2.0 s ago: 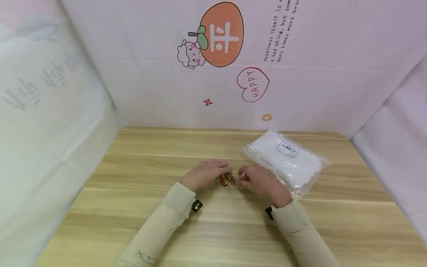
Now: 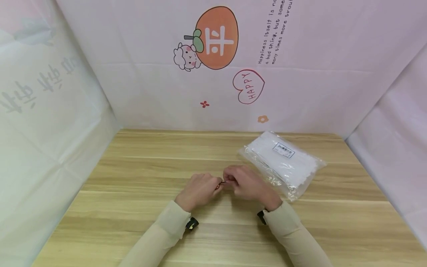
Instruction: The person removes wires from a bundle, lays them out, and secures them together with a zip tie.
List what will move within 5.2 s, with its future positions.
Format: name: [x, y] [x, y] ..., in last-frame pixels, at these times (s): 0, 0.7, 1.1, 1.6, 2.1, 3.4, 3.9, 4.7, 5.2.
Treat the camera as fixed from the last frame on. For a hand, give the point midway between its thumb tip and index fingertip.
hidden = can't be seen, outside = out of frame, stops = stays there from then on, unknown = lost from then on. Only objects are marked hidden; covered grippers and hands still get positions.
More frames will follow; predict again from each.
bundle of colored wires: [219, 185] [211, 183] [197, 175] [192, 174] [187, 171] [171, 167] [176, 170] [187, 177] [197, 181]
green wire: hidden [220, 179] [222, 171] [224, 171] [227, 167] [268, 164] [234, 179] [217, 185] [217, 185]
left hand: [222, 188] [217, 187] [207, 181] [200, 179] [192, 177] [175, 173] [181, 174] [192, 182] [200, 186]
right hand: [236, 183] [230, 179] [246, 172] [258, 168] [274, 164] [290, 160] [269, 168] [259, 170] [238, 175]

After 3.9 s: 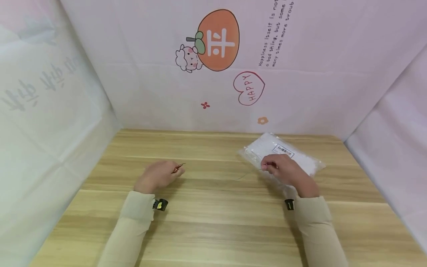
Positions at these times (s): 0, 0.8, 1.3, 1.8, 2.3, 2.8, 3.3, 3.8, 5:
bundle of colored wires: [176, 170] [187, 177] [197, 181] [207, 186] [205, 183] [203, 182] [187, 171] [182, 169] [174, 169]
green wire: [234, 179] [216, 186] stops
brown wire: hidden hidden hidden [213, 183] [215, 182] [213, 183] [219, 168] [224, 165] [227, 164]
left hand: [182, 174] [192, 181] [200, 185] [210, 190] [211, 188] [207, 186] [192, 175] [188, 174] [179, 172]
right hand: [268, 168] [259, 171] [238, 175] [219, 186] [224, 182] [223, 183] [250, 166] [266, 160] [280, 160]

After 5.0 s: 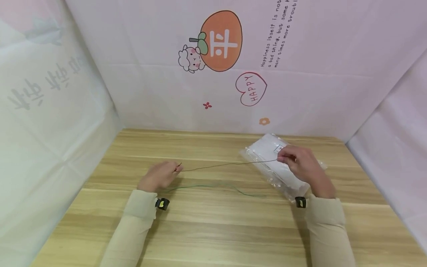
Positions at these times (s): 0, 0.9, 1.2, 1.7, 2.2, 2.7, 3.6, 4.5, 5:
bundle of colored wires: [176, 168] [171, 165] [168, 166] [171, 173] [175, 174] [185, 175] [209, 190] [211, 192] [204, 185]
brown wire: [229, 164] [217, 170] [215, 172] [217, 178] [218, 182] stops
left hand: [181, 172] [178, 169] [178, 170] [177, 180] [182, 181] [192, 180] [212, 192] [216, 194] [210, 187]
right hand: [282, 160] [263, 168] [258, 170] [258, 179] [259, 184] [252, 180] [219, 189] [224, 188] [232, 181]

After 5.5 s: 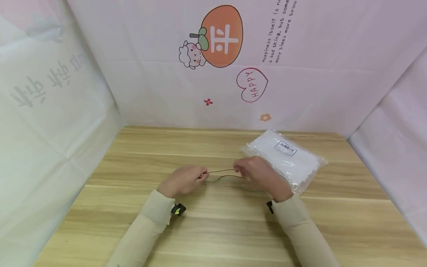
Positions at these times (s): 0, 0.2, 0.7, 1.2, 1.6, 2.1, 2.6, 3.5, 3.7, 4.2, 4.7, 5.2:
bundle of colored wires: [201, 176] [197, 173] [195, 173] [197, 173] hidden hidden hidden hidden hidden [174, 164] [178, 175] [180, 177]
black wire: [221, 171] [221, 166] [228, 164] [232, 164] [230, 161] [230, 160] [229, 161] [225, 157] [231, 176] [220, 160] stops
left hand: [207, 179] [203, 175] [203, 176] [210, 176] [199, 171] [192, 168] [187, 168] [176, 163] [172, 161] [185, 170] [189, 187] [188, 186]
right hand: [240, 171] [246, 166] [261, 161] [263, 161] [268, 159] [272, 158] [277, 157] [280, 158] [281, 158] [272, 164] stops

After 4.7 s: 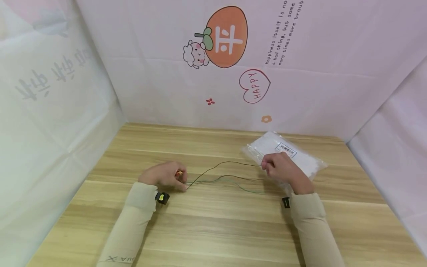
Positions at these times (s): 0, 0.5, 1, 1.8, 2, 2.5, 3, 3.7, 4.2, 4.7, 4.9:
bundle of colored wires: [179, 174] [180, 176] [169, 166] [165, 165] [168, 163] [188, 167] [204, 177] [210, 181] [206, 179] [201, 172] [201, 172]
black wire: [221, 162] [222, 161] [218, 170] stops
orange wire: hidden hidden hidden hidden hidden hidden hidden [221, 175] [225, 172] stops
left hand: [189, 186] [188, 185] [177, 173] [176, 173] [177, 168] [192, 170] [208, 178] [217, 183] [217, 181] [207, 176] [207, 176]
right hand: [272, 168] [272, 167] [269, 169] [262, 178] [264, 175] [248, 173] [228, 177] [231, 178] [237, 172] [250, 167] [244, 172]

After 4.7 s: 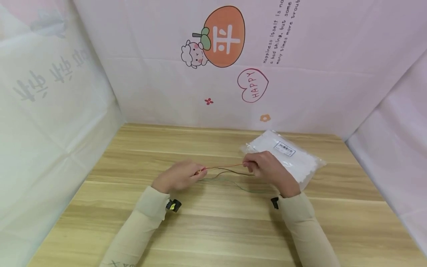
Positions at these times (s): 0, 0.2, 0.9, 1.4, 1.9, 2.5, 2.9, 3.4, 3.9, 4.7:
bundle of colored wires: [199, 171] [200, 171] [194, 171] [193, 173] [195, 174] [197, 176] [199, 177] [198, 172] [201, 172] [203, 183]
left hand: [205, 175] [206, 175] [203, 174] [201, 175] [204, 179] [204, 178] [205, 181] [204, 174] [212, 177] [208, 188]
right hand: [249, 166] [242, 171] [250, 167] [241, 175] [247, 168] [250, 166] stops

